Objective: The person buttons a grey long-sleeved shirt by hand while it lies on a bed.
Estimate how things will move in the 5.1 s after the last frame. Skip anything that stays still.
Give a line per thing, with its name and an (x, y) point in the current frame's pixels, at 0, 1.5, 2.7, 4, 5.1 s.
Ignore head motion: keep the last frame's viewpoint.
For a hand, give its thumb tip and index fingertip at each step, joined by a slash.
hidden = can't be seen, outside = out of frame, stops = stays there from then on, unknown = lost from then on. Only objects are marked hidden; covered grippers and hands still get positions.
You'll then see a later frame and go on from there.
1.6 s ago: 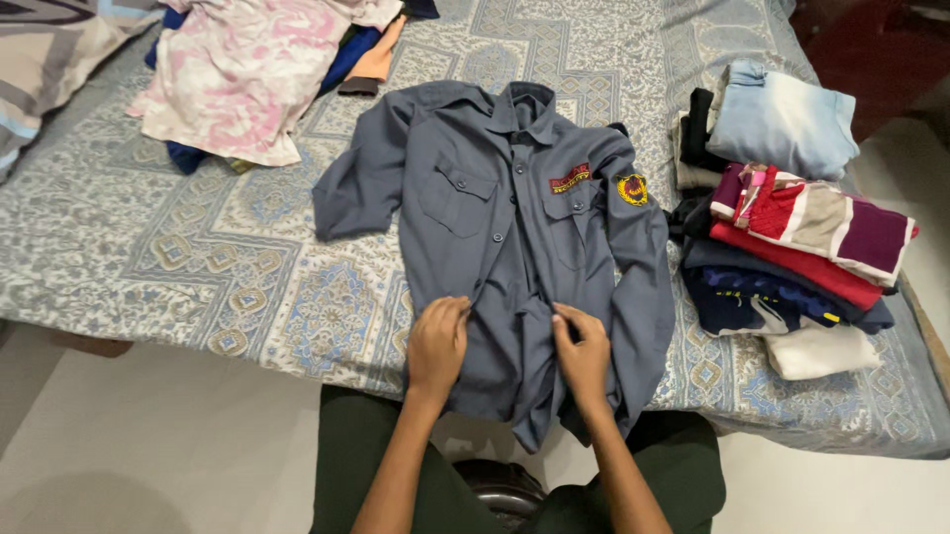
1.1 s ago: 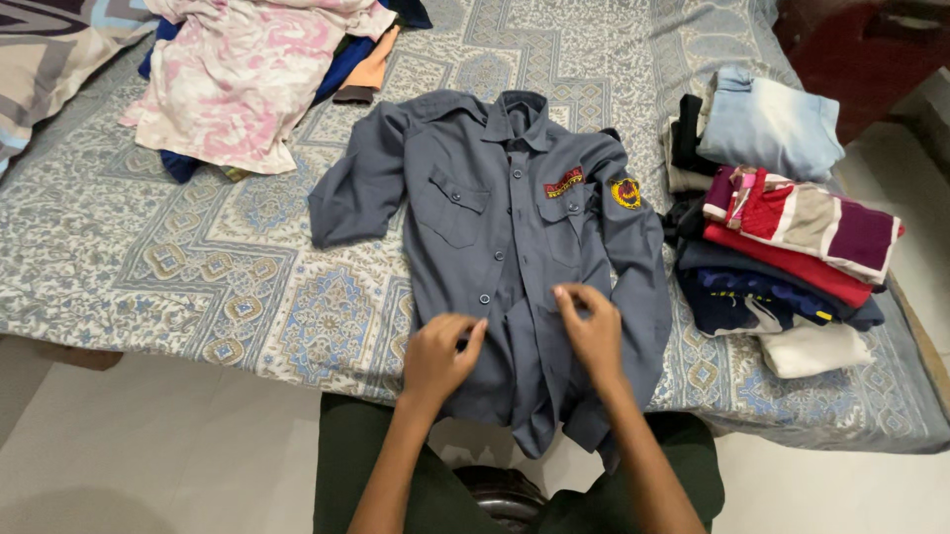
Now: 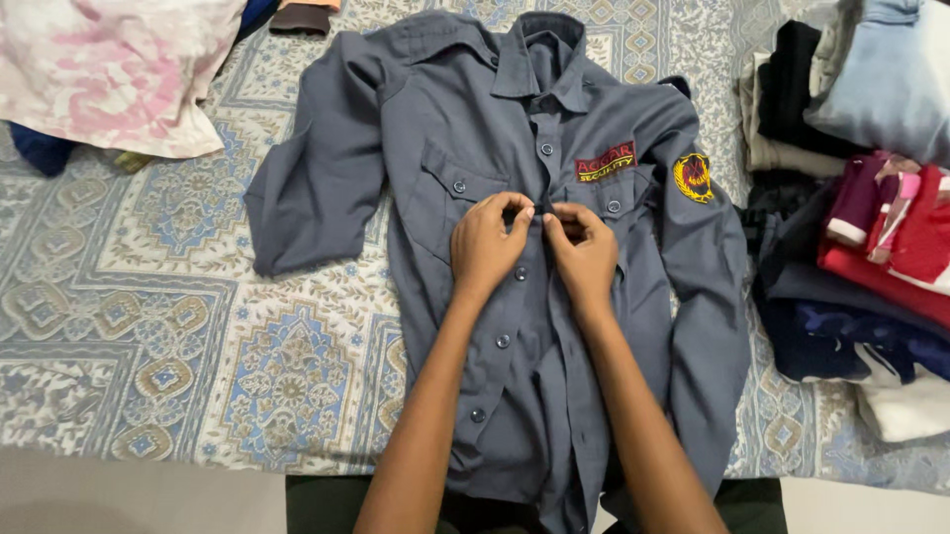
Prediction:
left hand: (531, 209)/(524, 207) (535, 212)/(532, 197) (526, 207)/(515, 186) (525, 202)/(518, 200) (523, 202)/(517, 195)
right hand: (551, 214)/(555, 208) (556, 215)/(546, 201) (537, 219)/(545, 199) stops

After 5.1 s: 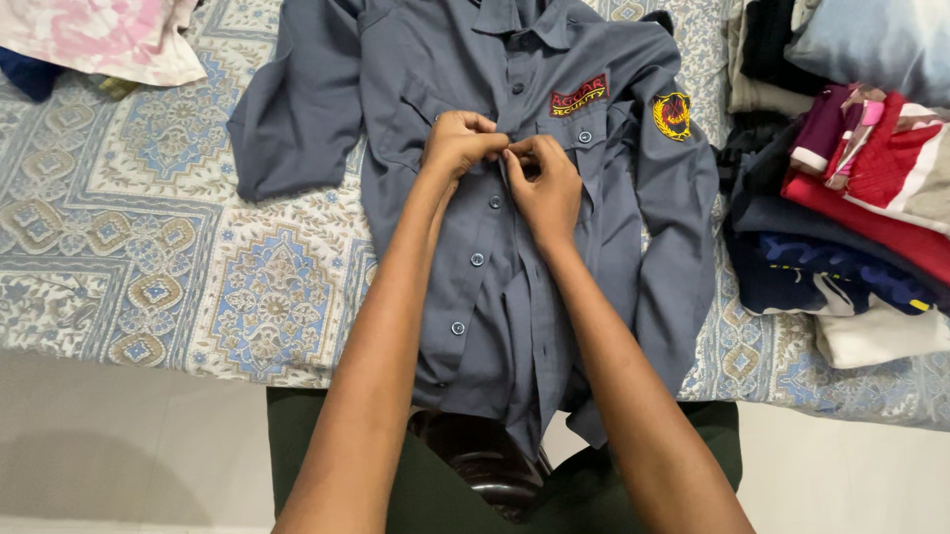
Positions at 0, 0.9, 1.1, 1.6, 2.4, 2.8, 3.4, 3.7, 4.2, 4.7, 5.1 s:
left hand: (503, 140)/(497, 134) (500, 144)/(487, 120) (502, 144)/(489, 121) (502, 146)/(491, 124) (506, 140)/(491, 142) (502, 159)/(494, 141) (500, 210)/(490, 194) (498, 189)/(495, 186) (503, 194)/(498, 188) (501, 196)/(496, 190) (504, 202)/(497, 195)
right hand: (506, 152)/(517, 152) (512, 150)/(519, 146) (512, 150)/(520, 146) (517, 146)/(519, 145) (534, 148)/(526, 138) (528, 155)/(518, 146) (523, 225)/(535, 200) (537, 212)/(540, 199) (522, 207)/(525, 195) (524, 205)/(531, 198) (518, 210)/(525, 200)

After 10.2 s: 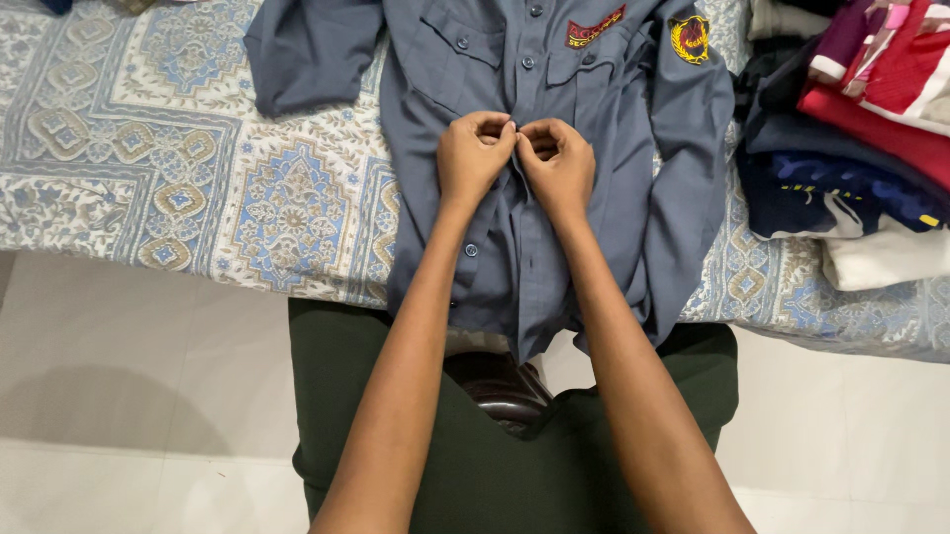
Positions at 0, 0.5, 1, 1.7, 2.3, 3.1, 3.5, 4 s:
left hand: (514, 123)/(505, 119) (511, 123)/(502, 119) (510, 124)/(483, 105) (512, 127)/(487, 109) (515, 123)/(503, 115) (504, 215)/(494, 184) (495, 184)/(490, 178) (501, 194)/(495, 183)
right hand: (522, 134)/(526, 133) (519, 135)/(525, 133) (524, 132)/(529, 133) (524, 133)/(528, 132) (529, 124)/(533, 124) (527, 233)/(542, 193) (557, 193)/(556, 186) (523, 197)/(529, 190)

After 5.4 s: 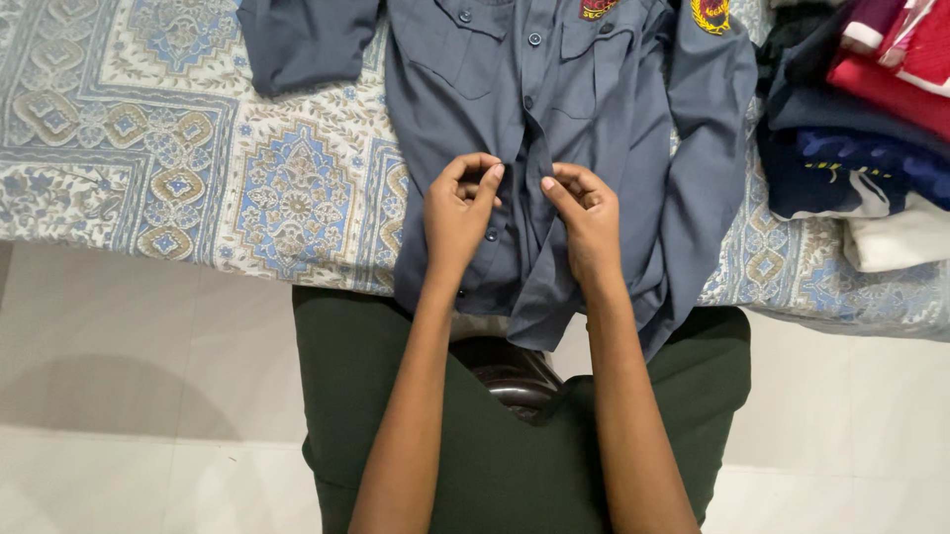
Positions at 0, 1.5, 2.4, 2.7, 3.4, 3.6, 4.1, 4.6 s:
left hand: (501, 166)/(498, 163) (514, 178)/(508, 178) (512, 177)/(507, 169) (528, 187)/(512, 176) (508, 177)/(501, 178) (508, 178)/(503, 177) (517, 179)/(508, 176) (515, 181)/(504, 176)
right hand: (547, 182)/(547, 170) (531, 186)/(534, 180) (543, 187)/(534, 175) (531, 190)/(532, 179) (519, 190)/(524, 183) stops

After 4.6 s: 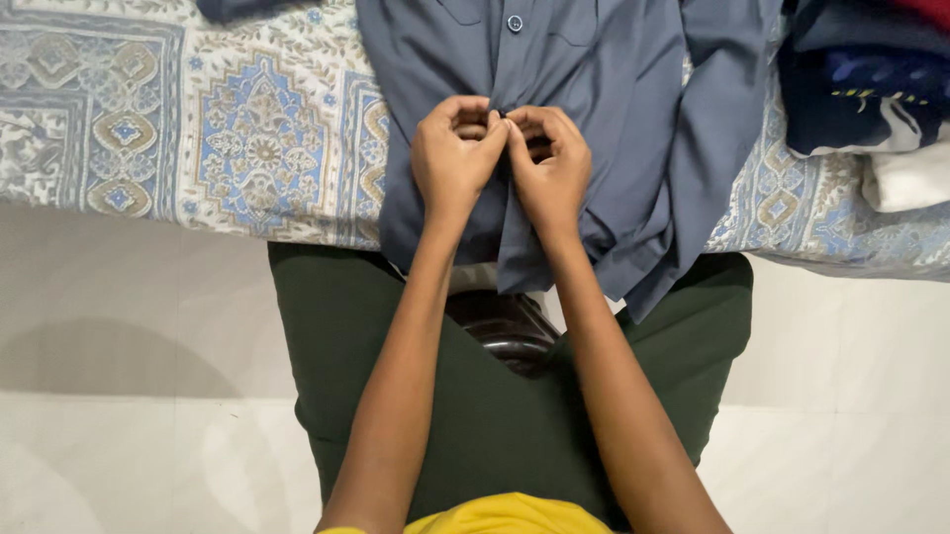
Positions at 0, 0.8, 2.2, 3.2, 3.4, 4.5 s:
grey long-sleeved shirt: (515, 27) (513, 27) (513, 16) (507, 7) (509, 6) (511, 18)
left hand: (501, 112)/(488, 107) (492, 116)/(477, 85) (485, 179)/(475, 174) (490, 173)/(482, 169) (493, 174)/(488, 171) (499, 170)/(499, 173)
right hand: (511, 121)/(514, 120) (513, 114)/(516, 117) (510, 213)/(514, 162) (522, 178)/(524, 165) (512, 187)/(515, 176) (519, 176)/(521, 165)

